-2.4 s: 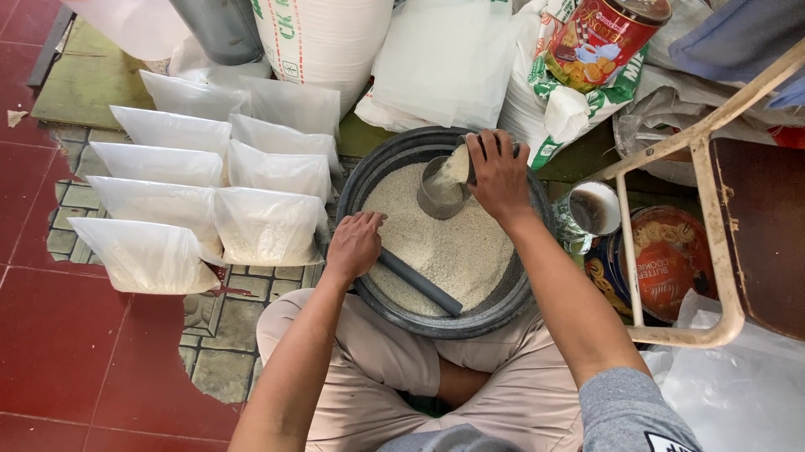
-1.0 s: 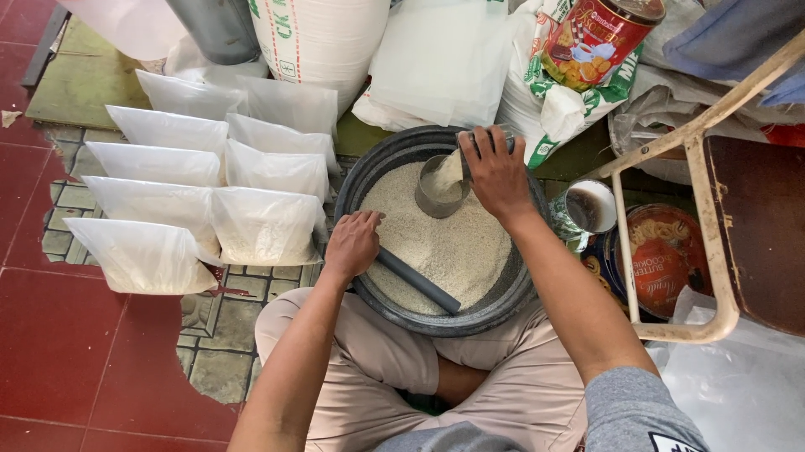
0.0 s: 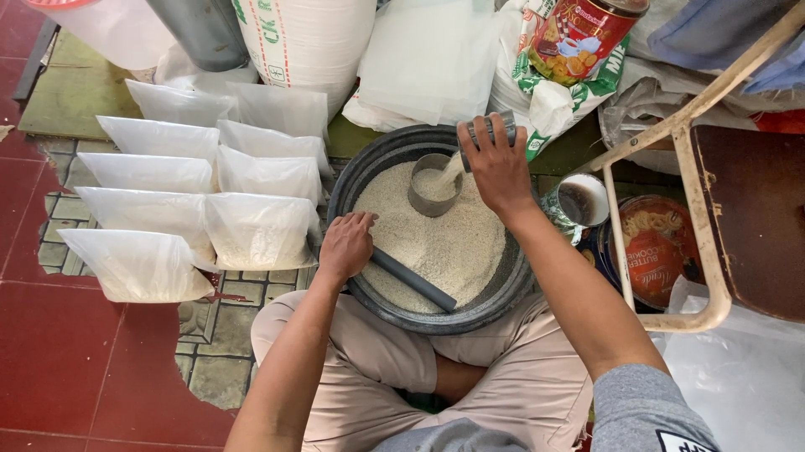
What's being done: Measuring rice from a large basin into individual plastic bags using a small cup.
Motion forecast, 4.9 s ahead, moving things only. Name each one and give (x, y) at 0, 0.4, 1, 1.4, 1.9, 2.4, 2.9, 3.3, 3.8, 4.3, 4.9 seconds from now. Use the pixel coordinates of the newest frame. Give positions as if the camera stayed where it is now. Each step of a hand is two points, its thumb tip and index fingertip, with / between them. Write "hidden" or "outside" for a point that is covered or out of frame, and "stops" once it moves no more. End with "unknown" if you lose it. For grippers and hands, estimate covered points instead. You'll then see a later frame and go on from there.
small dark measuring cup: (485, 139) (476, 133) (464, 165) (399, 210) (391, 212) stops
green and white patterned enamel mug: (576, 206) (576, 206) (576, 206) (576, 206) (576, 206) (576, 206) (583, 202) (597, 201) (499, 213) (471, 226) (455, 252)
left hand: (365, 233)/(375, 220) (365, 232)/(376, 219) (367, 230)/(374, 223) (364, 230)/(374, 207) (366, 230)/(379, 197) (368, 234)/(382, 197) (388, 237)/(384, 197) (387, 236)/(382, 196) (386, 236)/(381, 196) (391, 265)/(405, 257) (388, 274)/(400, 259)
right hand: (483, 148)/(463, 122) (473, 147)/(453, 122) (460, 189)/(470, 136) (385, 232)/(415, 189) (397, 255)/(421, 223) (580, 217)/(592, 229) (576, 219)/(569, 240) (594, 228)/(587, 261) (487, 249)/(505, 244) (464, 263)/(468, 205) (451, 286)/(456, 228)

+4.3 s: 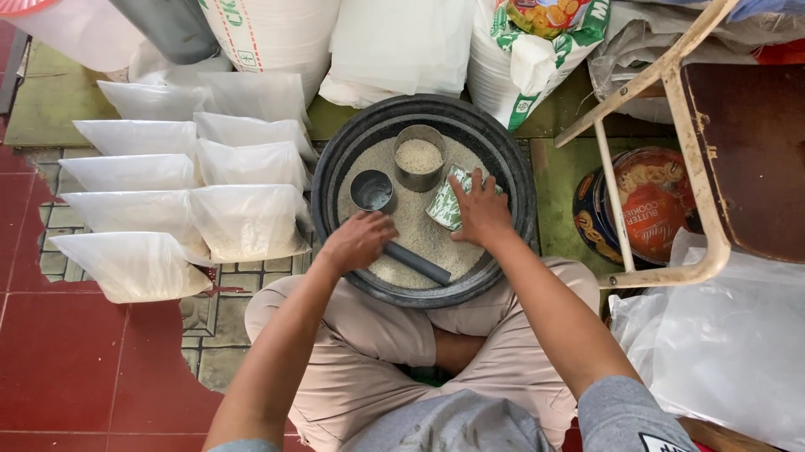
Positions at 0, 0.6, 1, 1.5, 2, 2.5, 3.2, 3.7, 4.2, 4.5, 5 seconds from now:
green and white patterned enamel mug: (455, 198) (440, 226) (432, 236) (442, 232) (462, 196) (464, 196) (454, 195) (440, 181) (431, 156) (427, 150) (425, 144)
gray plastic pipe: (407, 257) (385, 247) (382, 241) (388, 248) (399, 253) (408, 247) stops
left hand: (379, 245)/(393, 235) (377, 254)/(387, 238) (379, 249)/(384, 227) (383, 255)/(386, 231) (387, 263)/(392, 241) (393, 213)/(374, 157) (392, 218)/(387, 172) (394, 221)/(370, 163) (395, 219)/(376, 172) (396, 217)/(377, 171) (396, 211)/(381, 171)
right hand: (454, 236)/(453, 177) (442, 261)/(442, 201) (438, 269)/(427, 216) (463, 216)/(476, 235) (483, 209)/(486, 228) (487, 208)/(488, 226) (473, 216)/(484, 235) (442, 211)/(477, 227) (424, 193)/(460, 198) (419, 189)/(452, 192) (416, 189)/(447, 188)

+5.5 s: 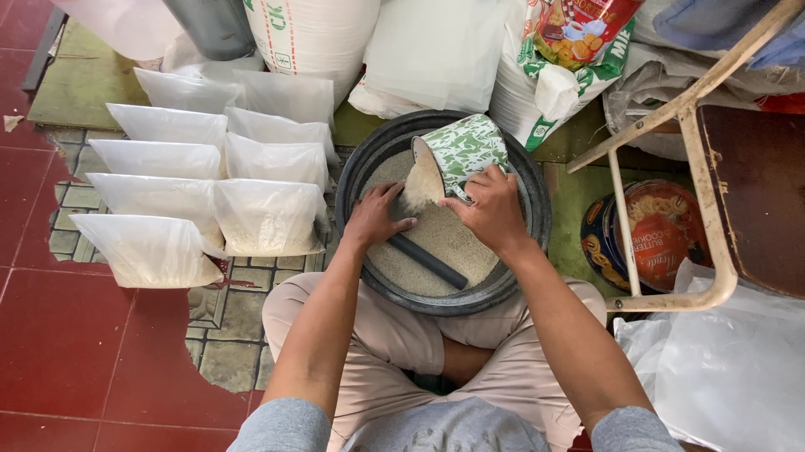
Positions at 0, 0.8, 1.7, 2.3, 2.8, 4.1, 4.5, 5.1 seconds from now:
green and white patterned enamel mug: (460, 157) (454, 155) (451, 151) (449, 150) (447, 144) (442, 141) stops
left hand: (415, 221)/(402, 184) (422, 221)/(405, 182) (420, 221)/(406, 184) (420, 222)/(404, 183) (421, 222)/(404, 181) (420, 227)/(400, 182) (397, 240)/(397, 179) (393, 232)/(380, 179)
right hand: (438, 203)/(467, 204) (435, 207)/(461, 204) (433, 207)/(460, 205) (432, 203)/(460, 205) (431, 200)/(459, 203) (430, 198)/(454, 201) stops

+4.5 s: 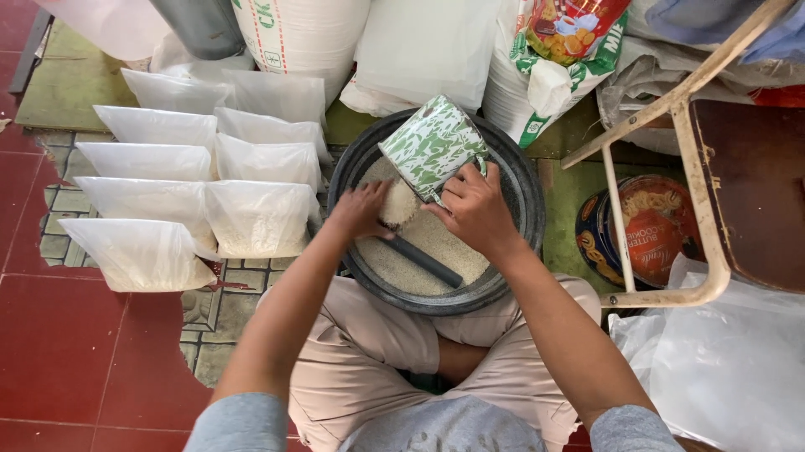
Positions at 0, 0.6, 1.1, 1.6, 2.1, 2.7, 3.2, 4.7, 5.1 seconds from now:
green and white patterned enamel mug: (434, 146) (428, 143) (445, 132) (528, 147) (586, 158) (570, 189) stops
left hand: (393, 239)/(392, 178) (389, 232)/(375, 178) (392, 232)/(375, 180) (383, 198)/(367, 171) (383, 198)/(366, 174) (383, 198)/(365, 173) (373, 195)/(363, 175) (355, 205)/(360, 197) (355, 203)/(361, 199)
right hand: (425, 204)/(447, 203) (422, 200)/(444, 200) (426, 192)/(451, 195) (560, 162)/(553, 182) (604, 174)/(599, 182) (583, 204)/(588, 214) (410, 228)/(407, 214) (423, 265)/(431, 245) (424, 277)/(433, 261)

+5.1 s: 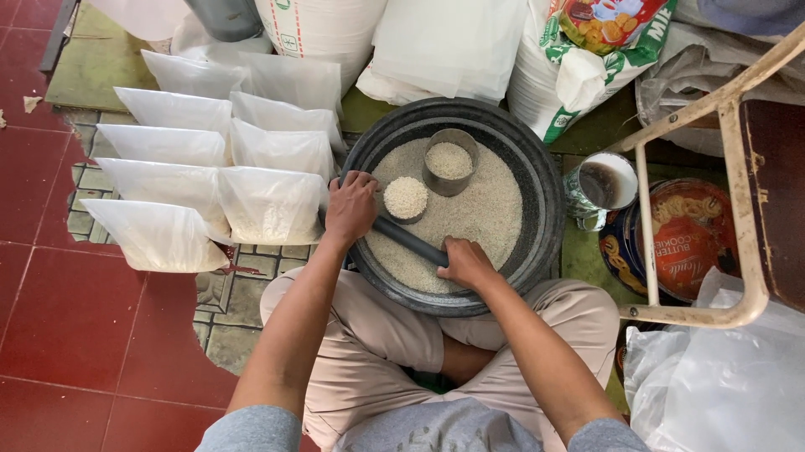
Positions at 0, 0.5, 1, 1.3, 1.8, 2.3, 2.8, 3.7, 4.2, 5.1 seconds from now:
gray plastic pipe: (419, 246) (422, 249) (436, 197) (430, 193) (422, 195) (419, 188) (413, 192) (407, 187) (417, 190) (408, 184)
right hand: (438, 273)/(448, 257) (452, 274)/(451, 253) (453, 232)/(458, 204) (445, 226)/(449, 197) (438, 229)/(441, 200) (436, 222)/(439, 193) (432, 224)/(432, 196) (431, 218)/(429, 191) (442, 223)/(441, 196) (432, 216)/(433, 188)

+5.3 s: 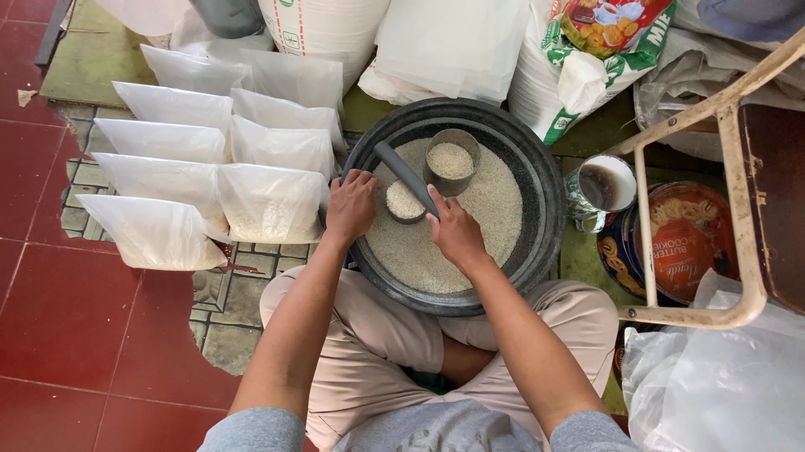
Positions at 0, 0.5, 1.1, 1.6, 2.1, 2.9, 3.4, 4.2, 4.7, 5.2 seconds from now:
gray plastic pipe: (411, 182) (396, 193) (392, 195) (405, 184) (414, 171) (395, 193) (459, 193) (445, 256) stops
right hand: (432, 215)/(432, 188) (419, 227)/(419, 199) (412, 231)/(415, 203) (423, 220)/(427, 192) (431, 208)/(436, 179) (414, 228)/(417, 200) (475, 229)/(477, 201) (470, 265)/(463, 245) (393, 224)/(426, 182) (394, 225)/(424, 178)

